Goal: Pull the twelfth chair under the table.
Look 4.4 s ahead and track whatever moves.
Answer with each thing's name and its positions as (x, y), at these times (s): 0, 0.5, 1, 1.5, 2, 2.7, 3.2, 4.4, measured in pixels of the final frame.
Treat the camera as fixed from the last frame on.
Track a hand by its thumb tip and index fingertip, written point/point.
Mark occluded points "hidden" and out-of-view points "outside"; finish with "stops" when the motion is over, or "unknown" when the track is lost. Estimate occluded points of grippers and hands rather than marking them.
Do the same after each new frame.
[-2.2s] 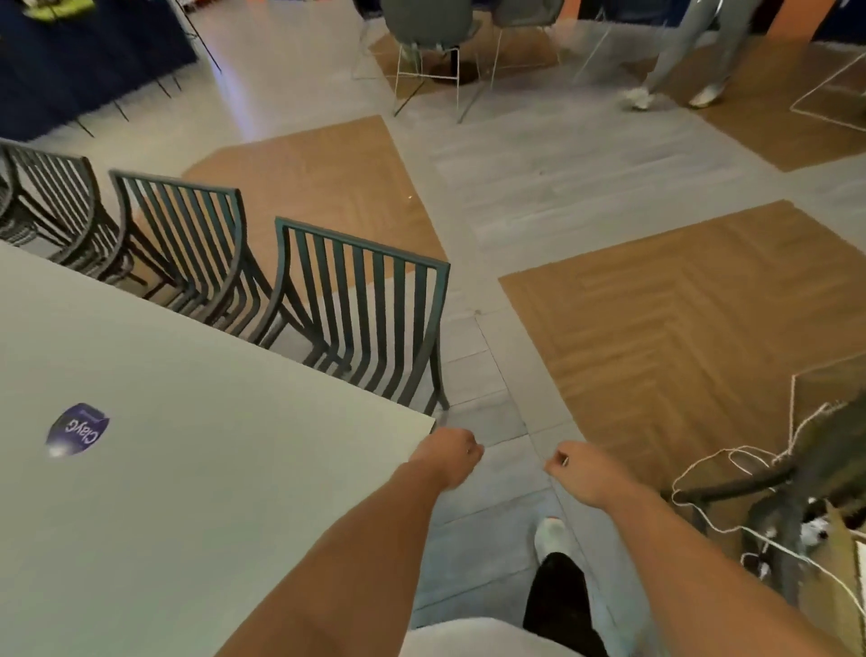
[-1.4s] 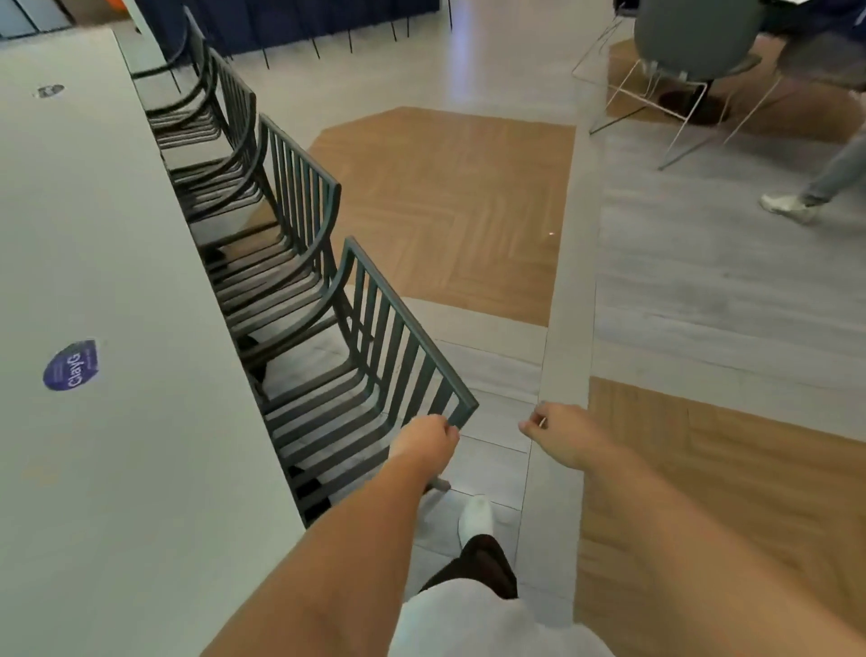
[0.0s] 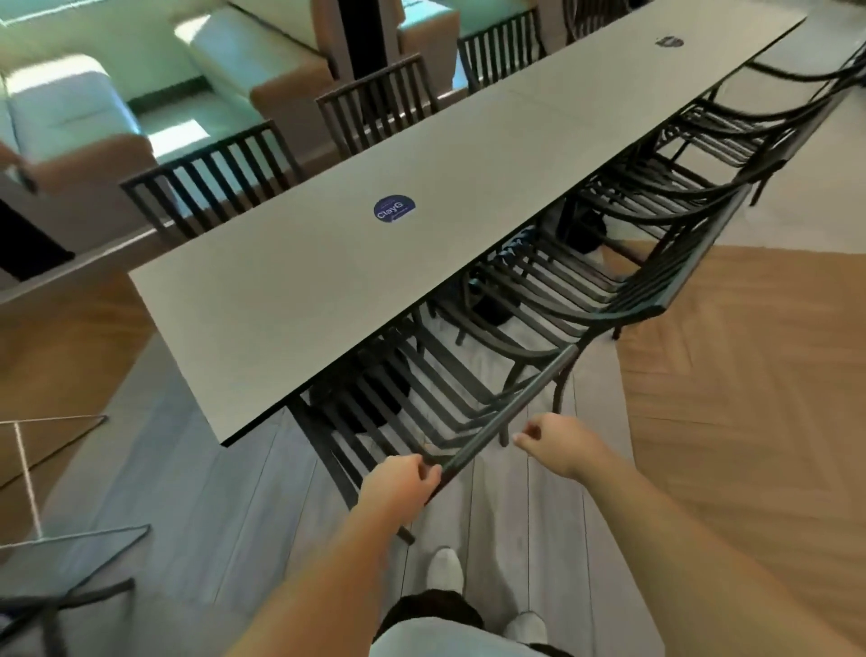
dark slatted armchair: (426, 402) (426, 402) (427, 418) (423, 427) (410, 421) (417, 421) (406, 427) (406, 427)
left hand: (437, 465)/(426, 483) (426, 459)/(419, 467) (459, 473)/(439, 468) (419, 501)/(419, 486) (394, 488)/(394, 475) (405, 487)/(405, 473) (470, 406)/(451, 411) (622, 260)/(616, 274)
right hand: (514, 436)/(525, 445) (474, 418)/(483, 403) (503, 425)/(498, 411) (493, 427)/(483, 428) (470, 421)/(460, 417) (476, 418)/(461, 409) (489, 373)/(493, 370) (657, 243)/(665, 248)

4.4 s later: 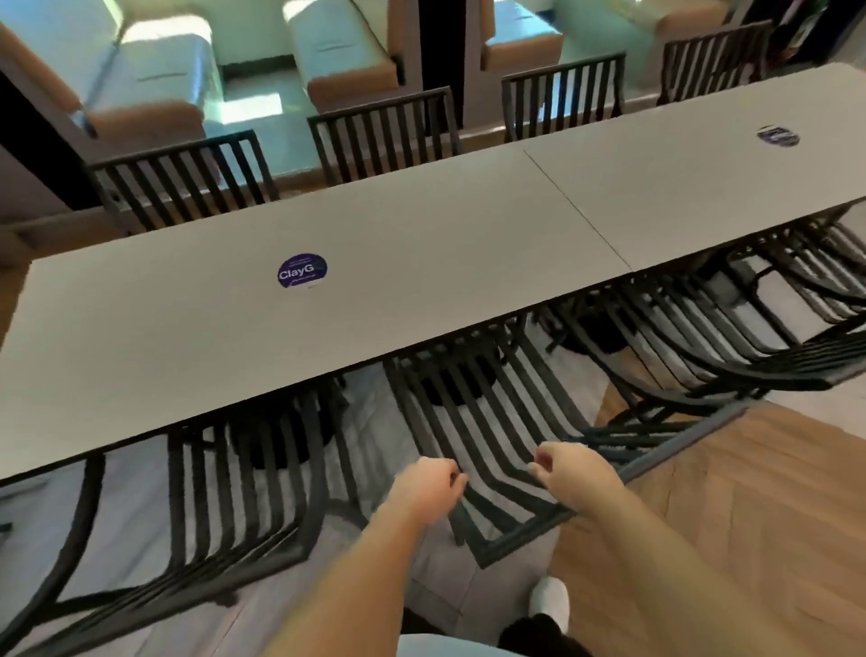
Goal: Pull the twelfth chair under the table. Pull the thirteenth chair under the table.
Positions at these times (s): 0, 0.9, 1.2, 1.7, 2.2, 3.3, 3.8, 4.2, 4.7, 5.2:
dark slatted armchair: (534, 433) (513, 434) (514, 432) (518, 425) (531, 418) (507, 418) stops
left hand: (463, 472)/(455, 484) (592, 521)/(550, 498) (567, 514)/(547, 492) (557, 496)/(545, 475) (565, 469)/(549, 455) (501, 475)/(500, 452) (519, 479)/(504, 463) (577, 403)/(549, 401) (658, 357)/(641, 364) (800, 316)/(782, 327)
right hand: (530, 462)/(541, 472) (654, 468)/(647, 440) (666, 456)/(660, 439) (665, 451)/(662, 432) (662, 421)/(653, 402) (621, 421)/(611, 406) (622, 435)/(618, 417) (650, 384)/(646, 386) (753, 336)/(752, 344) (864, 305)/(859, 316)

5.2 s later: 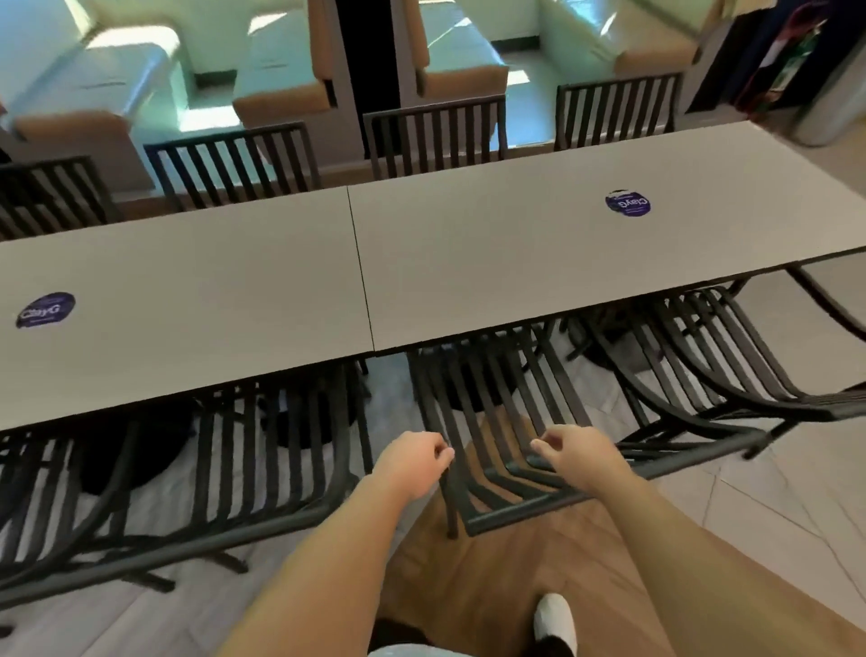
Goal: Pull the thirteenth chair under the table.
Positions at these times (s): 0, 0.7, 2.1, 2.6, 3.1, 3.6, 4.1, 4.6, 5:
left hand: (451, 446)/(446, 453) (553, 505)/(528, 484) (524, 476)/(535, 448) (495, 477)/(507, 450) (499, 482)/(516, 453) (501, 481)/(515, 453) (616, 443)/(579, 423) (716, 404)/(697, 403) (789, 371)/(769, 377)
right hand: (533, 441)/(543, 450) (629, 463)/(640, 459) (639, 444)/(637, 442) (613, 453)/(617, 453) (617, 451)/(620, 446) (609, 463)/(621, 451) (651, 427)/(663, 430) (794, 388)/(809, 400) outside

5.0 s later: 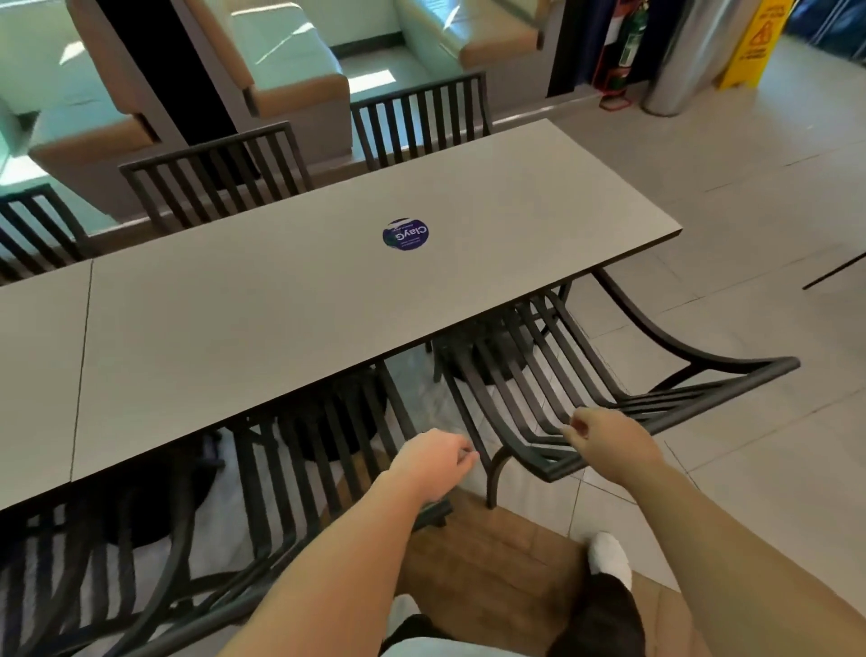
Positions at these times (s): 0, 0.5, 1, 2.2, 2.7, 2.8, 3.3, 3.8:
dark slatted armchair: (568, 379) (568, 379) (562, 385) (567, 390) (562, 387) (556, 387) (550, 389) (548, 385)
left hand: (476, 450)/(471, 452) (623, 398)/(608, 400) (637, 422)/(604, 412) (660, 419)/(635, 400) (643, 413)/(627, 393) (635, 411)/(621, 390) (627, 407)/(611, 389) (670, 399)/(623, 375)
right hand: (566, 426)/(578, 440) (688, 386)/(703, 392) (697, 394)/(708, 388) (728, 388)/(700, 365) (721, 373)/(712, 368) (713, 372)/(708, 367) (700, 368)/(698, 361) (716, 376)/(707, 363)

